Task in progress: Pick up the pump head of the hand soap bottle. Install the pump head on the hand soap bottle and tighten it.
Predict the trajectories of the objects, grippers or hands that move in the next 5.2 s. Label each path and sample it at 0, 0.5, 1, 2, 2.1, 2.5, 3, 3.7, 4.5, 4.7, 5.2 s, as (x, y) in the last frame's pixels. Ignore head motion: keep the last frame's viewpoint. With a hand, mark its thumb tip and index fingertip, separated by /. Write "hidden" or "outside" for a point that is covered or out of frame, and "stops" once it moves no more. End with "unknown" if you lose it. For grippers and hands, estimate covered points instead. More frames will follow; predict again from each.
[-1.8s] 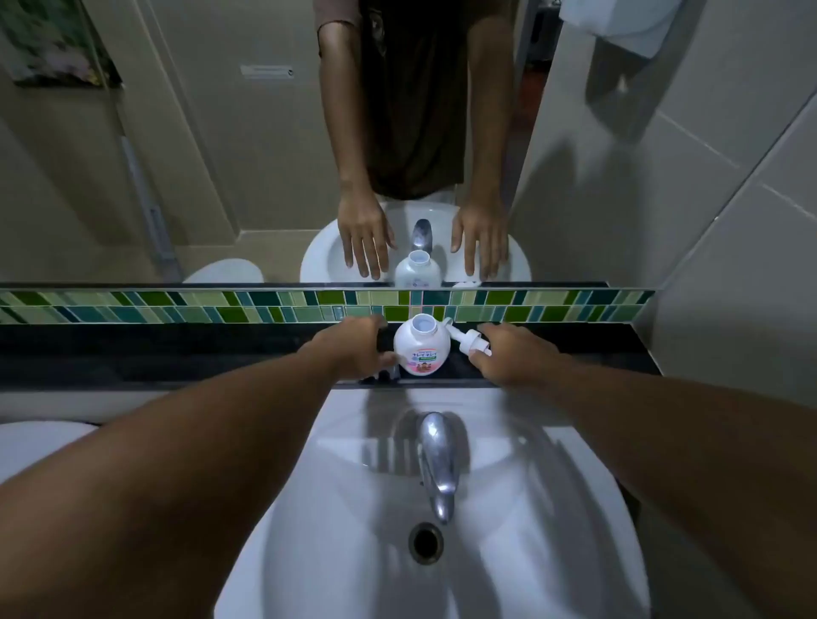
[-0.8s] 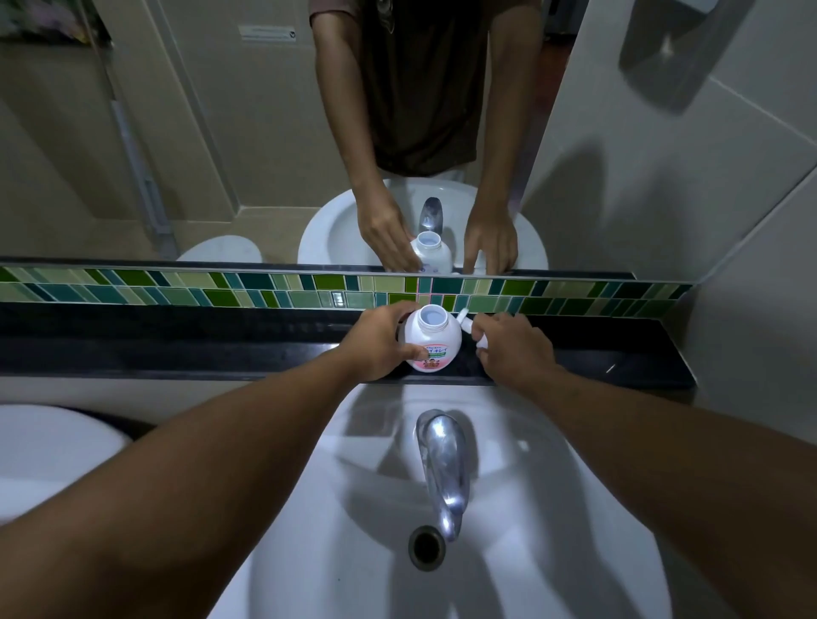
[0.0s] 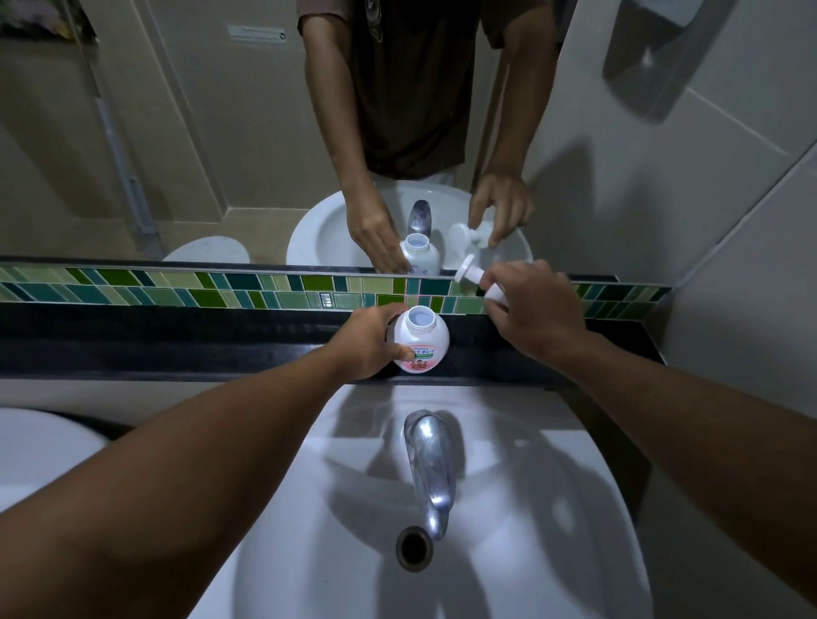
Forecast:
white soap pump head: (480, 278) (459, 239) (436, 256) (424, 288) (427, 289) (424, 302) stops
right hand: (492, 301)/(489, 285) (466, 265)/(467, 247) (423, 287)/(442, 278) (412, 315)/(426, 284) (414, 315)/(425, 284) (411, 330)/(426, 313) (415, 330)/(431, 270) (387, 319)/(436, 284) (386, 323)/(431, 297) (398, 330)/(432, 273) (417, 334)/(422, 310)

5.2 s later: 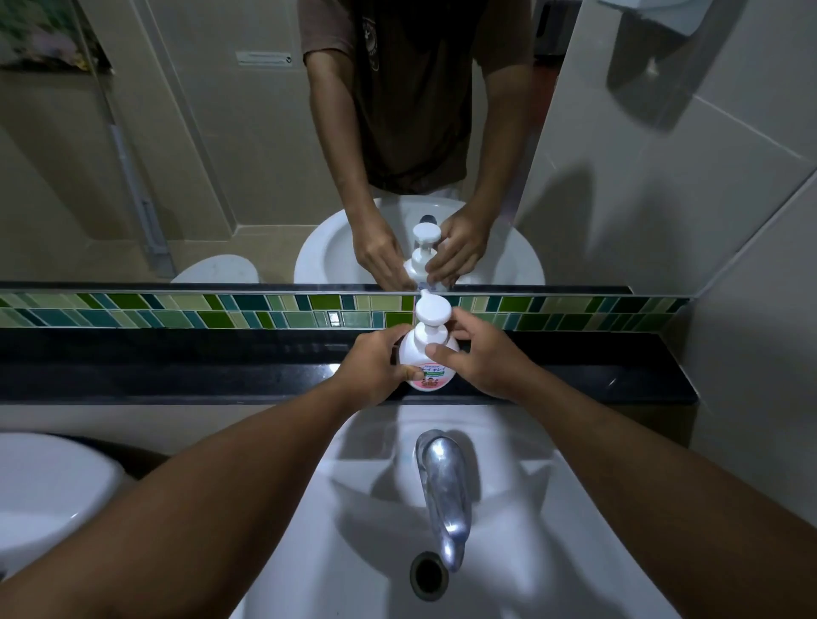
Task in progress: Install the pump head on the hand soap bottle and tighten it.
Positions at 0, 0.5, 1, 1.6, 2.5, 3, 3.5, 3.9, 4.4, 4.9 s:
right hand: (426, 353)/(431, 328) (415, 361)/(435, 307) (419, 351)/(429, 330) (431, 353)/(425, 312) (416, 349)/(435, 317) (442, 325)/(435, 293) (438, 325)/(439, 294) (417, 332)/(428, 300) (425, 326)/(426, 302) (427, 326)/(425, 303)

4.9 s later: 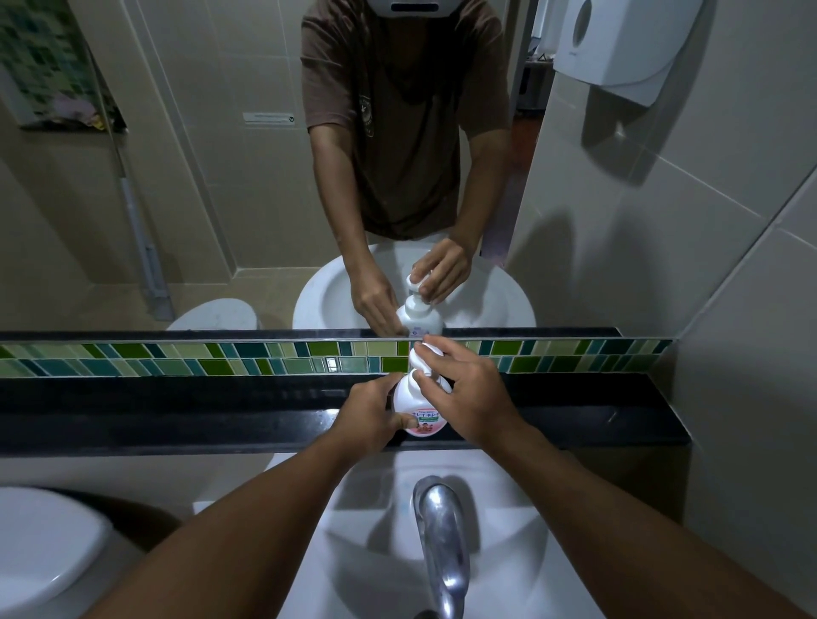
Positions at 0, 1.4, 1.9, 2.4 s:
left hand: (416, 424)/(414, 382) (418, 424)/(417, 379) (415, 425)/(415, 380) (393, 413)/(387, 362)
right hand: (421, 373)/(420, 350) (425, 429)/(435, 381) (430, 424)/(436, 378) (435, 425)/(455, 369)

